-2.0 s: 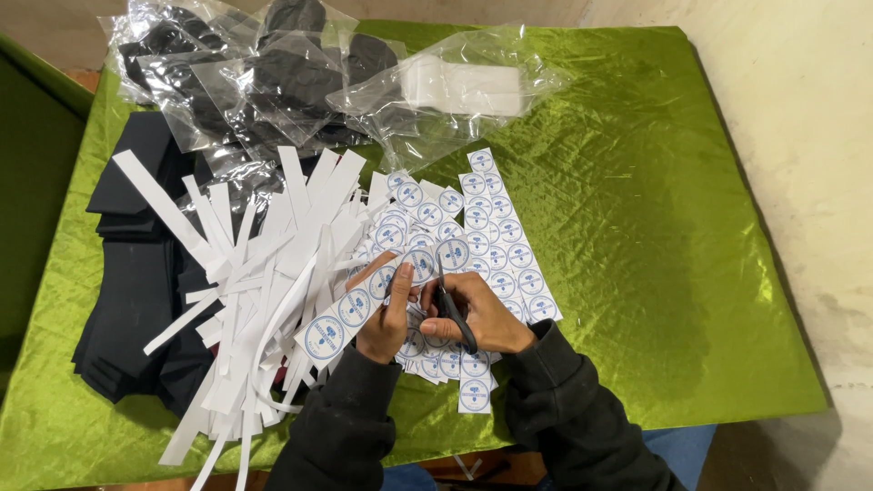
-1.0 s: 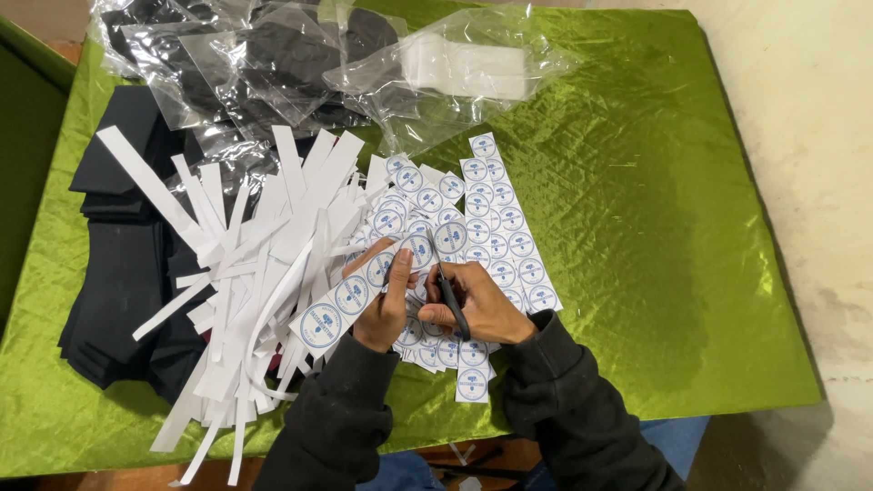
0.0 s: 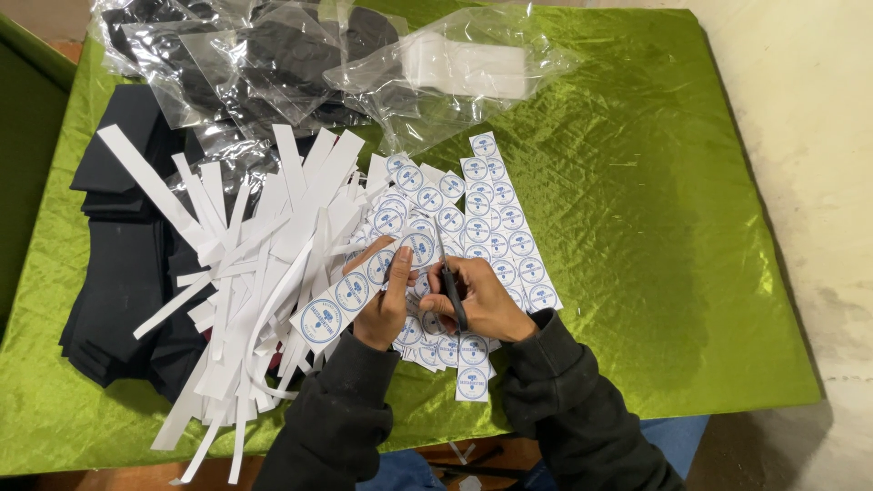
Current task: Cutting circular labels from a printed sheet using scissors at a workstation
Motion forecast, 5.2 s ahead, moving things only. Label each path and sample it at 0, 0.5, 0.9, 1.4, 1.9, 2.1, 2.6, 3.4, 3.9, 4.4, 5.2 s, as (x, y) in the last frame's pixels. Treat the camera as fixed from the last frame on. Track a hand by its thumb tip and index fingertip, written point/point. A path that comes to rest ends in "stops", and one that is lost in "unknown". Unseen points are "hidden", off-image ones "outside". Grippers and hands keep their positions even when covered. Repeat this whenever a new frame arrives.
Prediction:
black-handled scissors: (449, 282) (496, 246) (450, 289) (459, 286) (459, 286) (459, 285) (457, 282) (454, 278) (453, 277) (453, 275) (455, 283)
short strip of blue circular labels: (368, 281) (393, 240) (394, 243) (410, 249) (412, 250) (413, 249) (411, 249) (407, 247) (407, 245) (393, 254) (389, 236)
left hand: (400, 244)/(413, 267) (399, 247)/(413, 255) (401, 248)/(414, 254) (413, 252)/(423, 256) (418, 253)/(424, 257) (415, 250)/(424, 253) (418, 253)/(426, 259) (416, 253)/(423, 259) (415, 253)/(424, 259) (415, 253)/(426, 261) (381, 245)/(396, 254)
right hand: (416, 304)/(433, 299) (462, 242)/(467, 245) (415, 311)/(418, 290) (420, 312)/(422, 288) (417, 309)/(423, 289) (416, 308)/(424, 292) (422, 299)/(426, 285) (418, 301)/(433, 294) (419, 301)/(436, 297) (419, 301)/(439, 297) (418, 304)/(419, 287)

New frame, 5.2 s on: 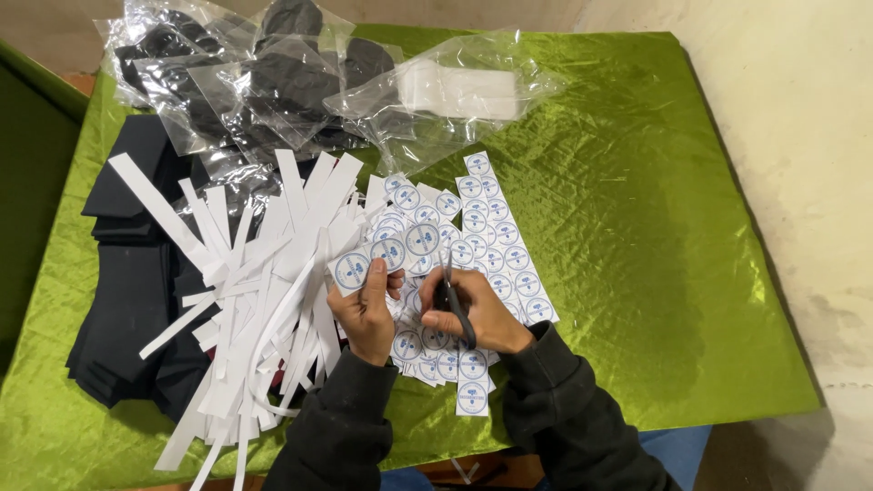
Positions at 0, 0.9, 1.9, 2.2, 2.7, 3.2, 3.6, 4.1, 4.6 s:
black-handled scissors: (452, 297) (447, 305) (446, 299) (445, 297) (445, 294) (472, 269) (445, 303) stops
short strip of blue circular labels: (387, 254) (418, 265) (415, 260) (414, 260) (400, 265) (415, 266) (403, 251) (431, 261) (431, 263)
left hand: (379, 262)/(394, 270) (410, 266)/(420, 285) (407, 263)/(419, 280) (406, 263)/(420, 279) (405, 263)/(421, 279) (410, 267)/(422, 291) (377, 258)/(394, 282) (408, 263)/(415, 297) (408, 264)/(411, 299)
right hand: (415, 318)/(416, 303) (410, 327)/(418, 308) (413, 321)/(430, 314) (414, 320)/(431, 313) (414, 320)/(432, 316) (438, 276)/(448, 283) (413, 328)/(417, 314) (410, 329)/(418, 321) (410, 333)/(418, 321)

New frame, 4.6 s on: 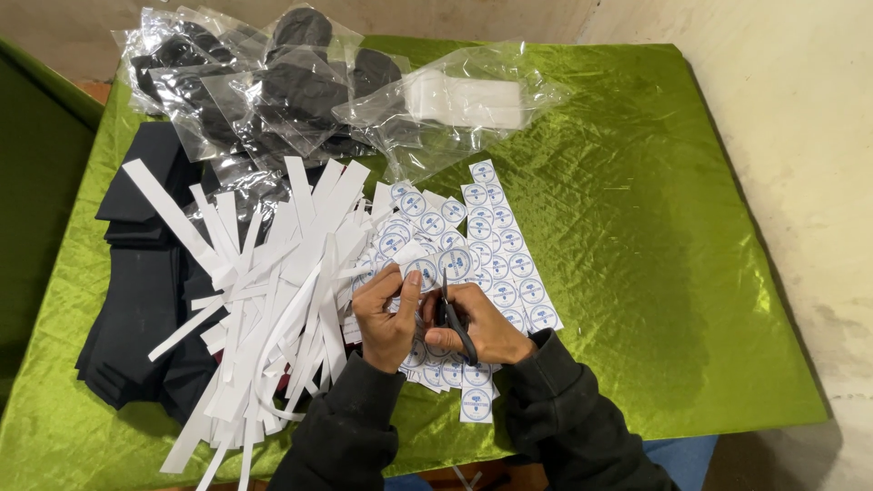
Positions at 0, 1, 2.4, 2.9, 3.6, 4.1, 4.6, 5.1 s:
black-handled scissors: (450, 311) (449, 310) (449, 308) (474, 282) (565, 245) (565, 241) (566, 239) (554, 235)
short strip of blue circular labels: (436, 269) (432, 267) (423, 268) (414, 279) hidden hidden hidden hidden
long strip of blue circular labels: (476, 378) (476, 378) (476, 378) (476, 378) (476, 378) (476, 378) (518, 346) (534, 332)
left hand: (414, 269)/(416, 304) (414, 266)/(422, 299) (415, 263)/(419, 300) (409, 265)/(412, 300) (432, 278)/(425, 269) (502, 330)/(463, 296) (479, 314)/(475, 305) (475, 301)/(475, 301)
right hand: (415, 338)/(423, 326) (413, 333)/(429, 331) (418, 324)/(433, 322) (435, 289)/(447, 294) (578, 224)/(552, 235) (581, 217)/(553, 227) (583, 217)/(555, 226) (536, 221)/(535, 230)

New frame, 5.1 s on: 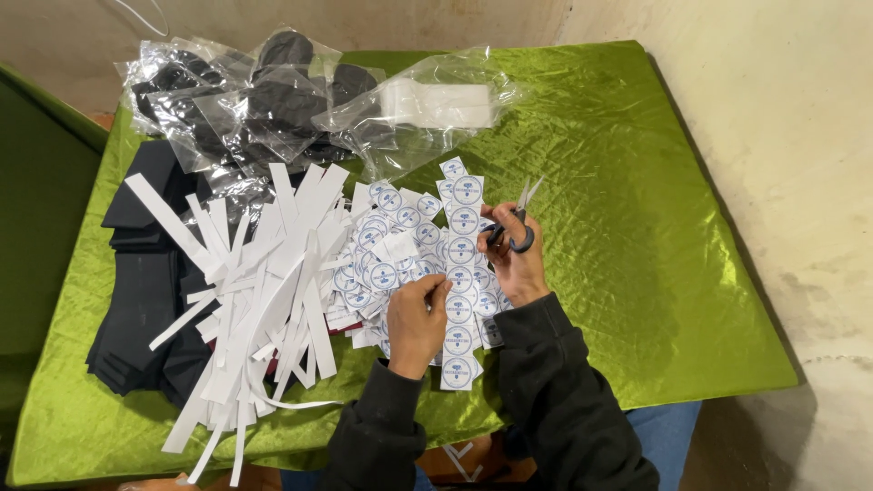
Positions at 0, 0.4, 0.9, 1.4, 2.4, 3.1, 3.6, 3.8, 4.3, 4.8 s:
black-handled scissors: (516, 218) (513, 219) (522, 223) (491, 230) (420, 290) (429, 294) (428, 293) stops
long strip of blue circular labels: (461, 282) (468, 283) (437, 252) (381, 244) (273, 305) (285, 305) (275, 300) stops
left hand: (447, 283)/(448, 285) (449, 278)/(445, 278) (497, 380)/(499, 353) (448, 257)/(430, 239) (371, 250)/(395, 271) (399, 258)/(407, 259) (397, 258)/(404, 262) (399, 259)/(405, 261) (399, 263)/(407, 265) (400, 259)/(402, 257)
right hand: (498, 206)/(499, 215) (474, 222)/(493, 220) (507, 214)/(516, 213) (453, 236)/(478, 236) (396, 322)/(407, 312) (403, 319)/(411, 311) (399, 317)/(414, 307) (399, 316)/(415, 307) (399, 314)/(412, 305) (391, 318)/(408, 312)

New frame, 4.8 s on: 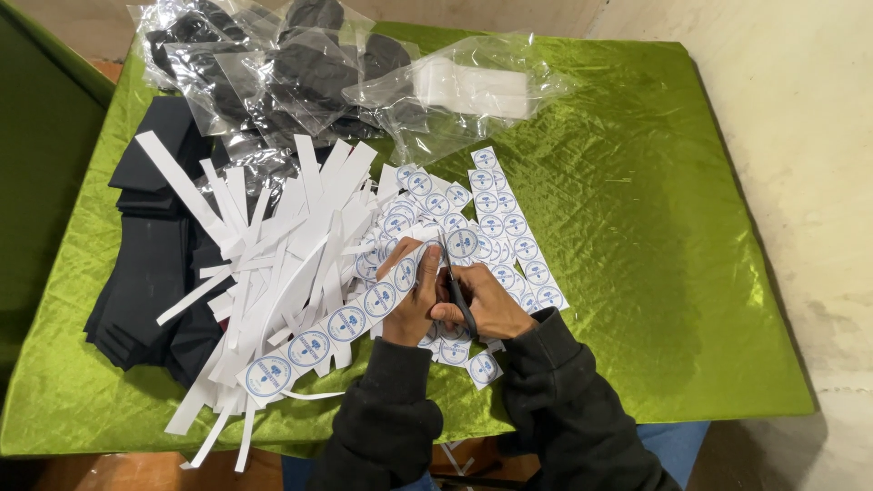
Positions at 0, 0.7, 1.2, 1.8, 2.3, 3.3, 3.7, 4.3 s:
black-handled scissors: (456, 288) (453, 287) (474, 269) (489, 263) (453, 295) stops
long strip of blue circular labels: (364, 312) (344, 321) (348, 302) (360, 281) (380, 282) (384, 283) (385, 284) (366, 290)
left hand: (436, 252)/(436, 250) (433, 254)/(436, 243) (427, 250)/(436, 267) (392, 244)/(404, 264) (418, 251)/(417, 256) (416, 247)/(424, 275) stops
right hand: (422, 313)/(437, 308) (422, 317)/(440, 313) (440, 277)/(445, 282) (451, 265)/(457, 266) (416, 320)/(421, 298) (425, 316)/(437, 306) (420, 311)/(437, 309) (422, 313)/(444, 313)

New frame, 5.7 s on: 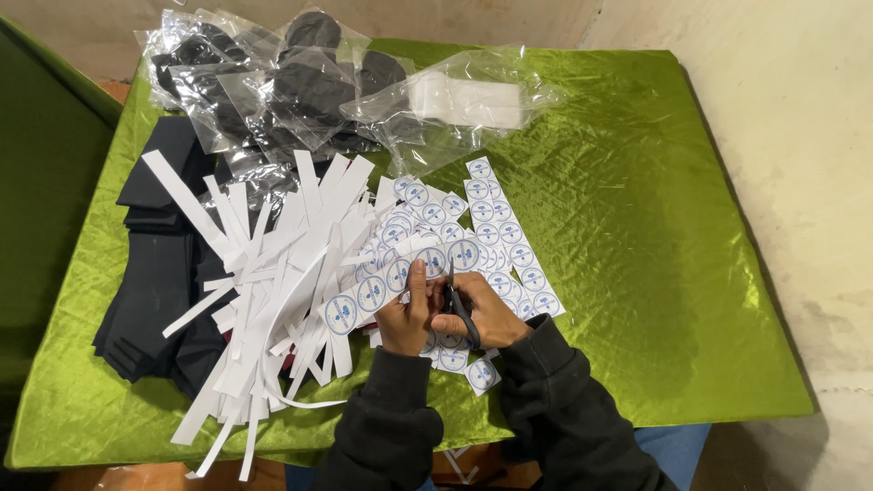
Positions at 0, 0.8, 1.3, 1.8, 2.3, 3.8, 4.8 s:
left hand: (419, 254)/(421, 259) (420, 259)/(431, 275) (424, 263)/(433, 276) (416, 259)/(427, 274) (416, 259)/(427, 272) (425, 260)/(426, 265) (433, 267)/(426, 256)

